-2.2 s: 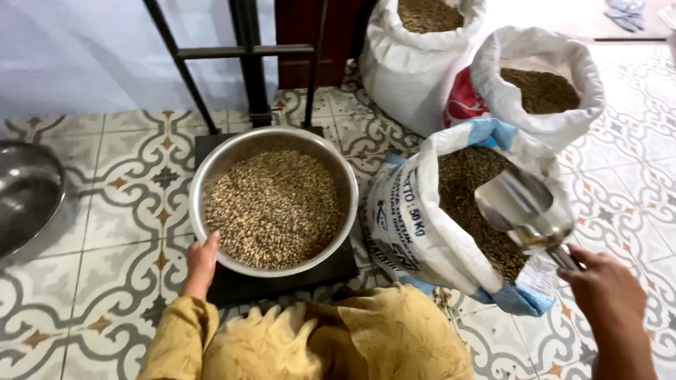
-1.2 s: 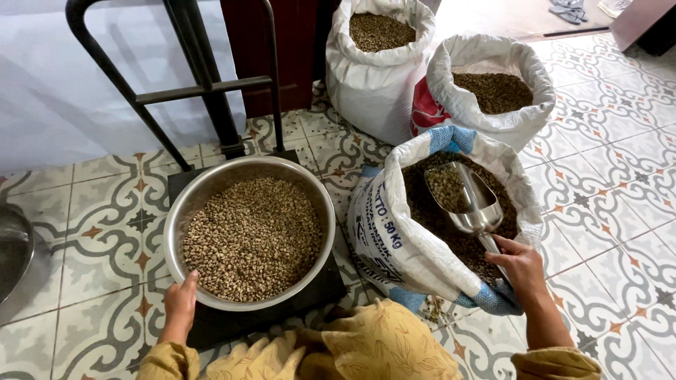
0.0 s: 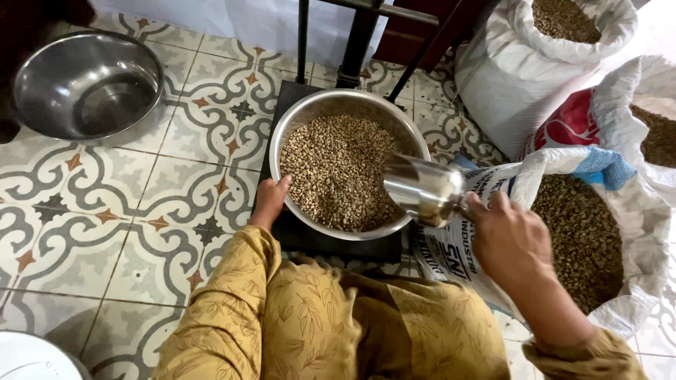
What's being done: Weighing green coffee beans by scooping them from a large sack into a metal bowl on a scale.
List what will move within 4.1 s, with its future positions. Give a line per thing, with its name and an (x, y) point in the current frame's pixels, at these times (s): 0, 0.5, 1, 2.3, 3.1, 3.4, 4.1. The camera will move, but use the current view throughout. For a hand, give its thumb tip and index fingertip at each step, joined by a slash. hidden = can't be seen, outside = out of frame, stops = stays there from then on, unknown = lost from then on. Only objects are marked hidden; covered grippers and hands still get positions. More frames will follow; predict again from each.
metal scoop: (426, 191) (642, 290) (565, 241) (432, 183) (637, 246) (604, 236) (661, 249)
left hand: (296, 177)/(285, 191) (283, 177)/(273, 200) (288, 178)/(275, 202) (294, 176)/(281, 195) (285, 177)/(275, 202) stops
right hand: (487, 229)/(472, 206) outside (558, 285)/(568, 277) (494, 216)/(478, 184) (653, 258)/outside (649, 256)/(665, 269) outside

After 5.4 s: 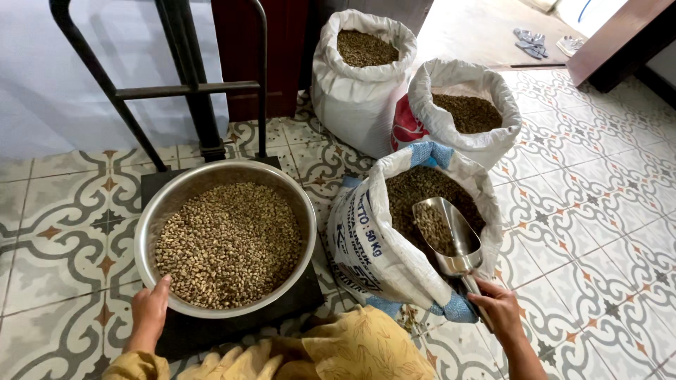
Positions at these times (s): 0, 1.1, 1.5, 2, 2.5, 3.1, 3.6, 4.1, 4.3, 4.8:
metal scoop: (449, 239) (285, 213) (417, 202) (446, 246) (441, 226) (384, 197) (321, 204) (464, 255) (449, 252) (441, 227)
left hand: (167, 276)/(163, 309) (169, 274)/(171, 288) (166, 279)/(163, 299) (165, 279)/(161, 312) (166, 278)/(159, 310) (169, 276)/(168, 299) (169, 276)/(168, 300) (163, 275)/(158, 307) stops
right hand: (469, 297)/(471, 278) (337, 236)/(323, 215) (438, 274)/(451, 243) (458, 284)/(458, 275) (446, 280)/(455, 260) (421, 252)/(422, 220) (368, 219)/(358, 203) (510, 287)/(500, 278) (479, 285)/(472, 276) (456, 283)/(460, 261)

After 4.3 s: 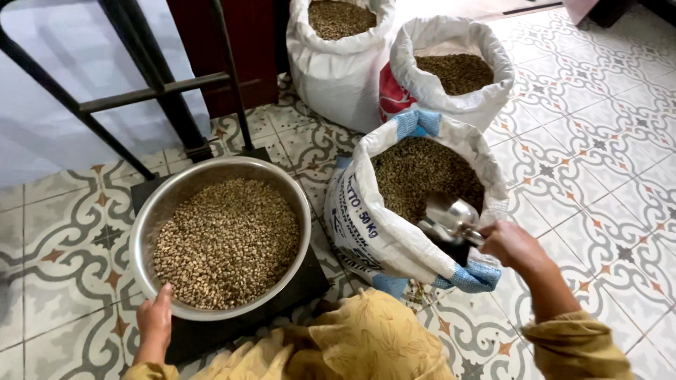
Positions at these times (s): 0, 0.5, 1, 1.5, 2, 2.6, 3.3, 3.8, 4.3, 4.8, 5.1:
metal scoop: (450, 221) (440, 196) (425, 180) (293, 233) (429, 196) (439, 214) (442, 192) (325, 221) (290, 231) (445, 212) (432, 207)
left hand: (167, 284)/(169, 311) (168, 282)/(170, 309) (171, 280)/(173, 306) (171, 279)/(176, 296) (168, 283)/(173, 307) (166, 286)/(167, 313) (169, 285)/(167, 310) (167, 280)/(168, 308) (175, 288)/(174, 279) (167, 283)/(172, 306) (167, 285)/(169, 315)
right hand: (483, 250)/(476, 243) (460, 251)/(462, 228) (471, 238)/(469, 205) (336, 237)/(339, 232) (486, 247)/(480, 215) (462, 248)/(463, 235) (465, 251)/(467, 225) (389, 254)/(376, 223) (346, 245)/(333, 221) (485, 252)/(484, 234) (455, 242)/(457, 228)

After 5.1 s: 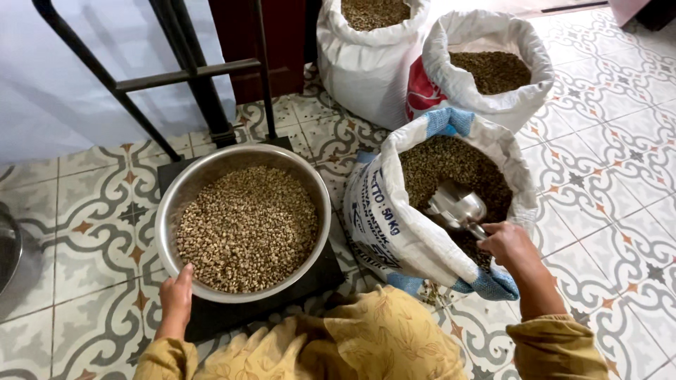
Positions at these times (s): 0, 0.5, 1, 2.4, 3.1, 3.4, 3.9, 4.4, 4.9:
metal scoop: (457, 207) (460, 189) (433, 175) (457, 212) (464, 181) (438, 173) (285, 152) (457, 175) (452, 203)
left hand: (189, 264)/(189, 293) (191, 265)/(188, 284) (194, 259)/(196, 283) (188, 264)/(190, 287) (192, 261)/(189, 287) (191, 259)/(194, 283) (191, 262)/(200, 273) (191, 261)/(193, 281) (190, 263)/(188, 289)
right hand: (478, 244)/(482, 231) (477, 244)/(483, 224) (485, 230)/(479, 196) (477, 251)/(480, 241) (476, 240)/(487, 220) (485, 230)/(484, 198) (315, 164)/(328, 163) (519, 238)/(498, 217) (471, 239)/(474, 225)

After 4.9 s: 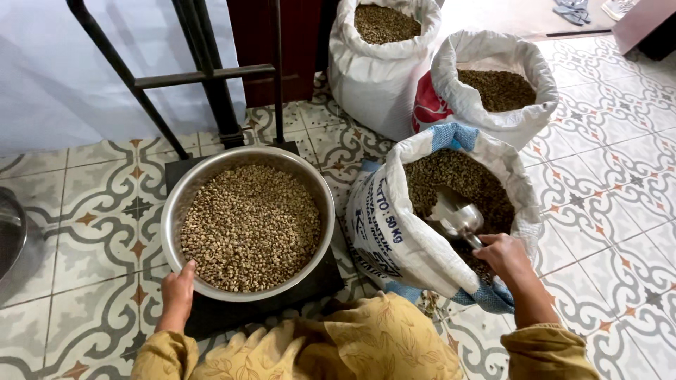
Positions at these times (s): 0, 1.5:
metal scoop: (456, 215) (414, 166)
right hand: (473, 252)/(477, 239) (472, 216)/(461, 174)

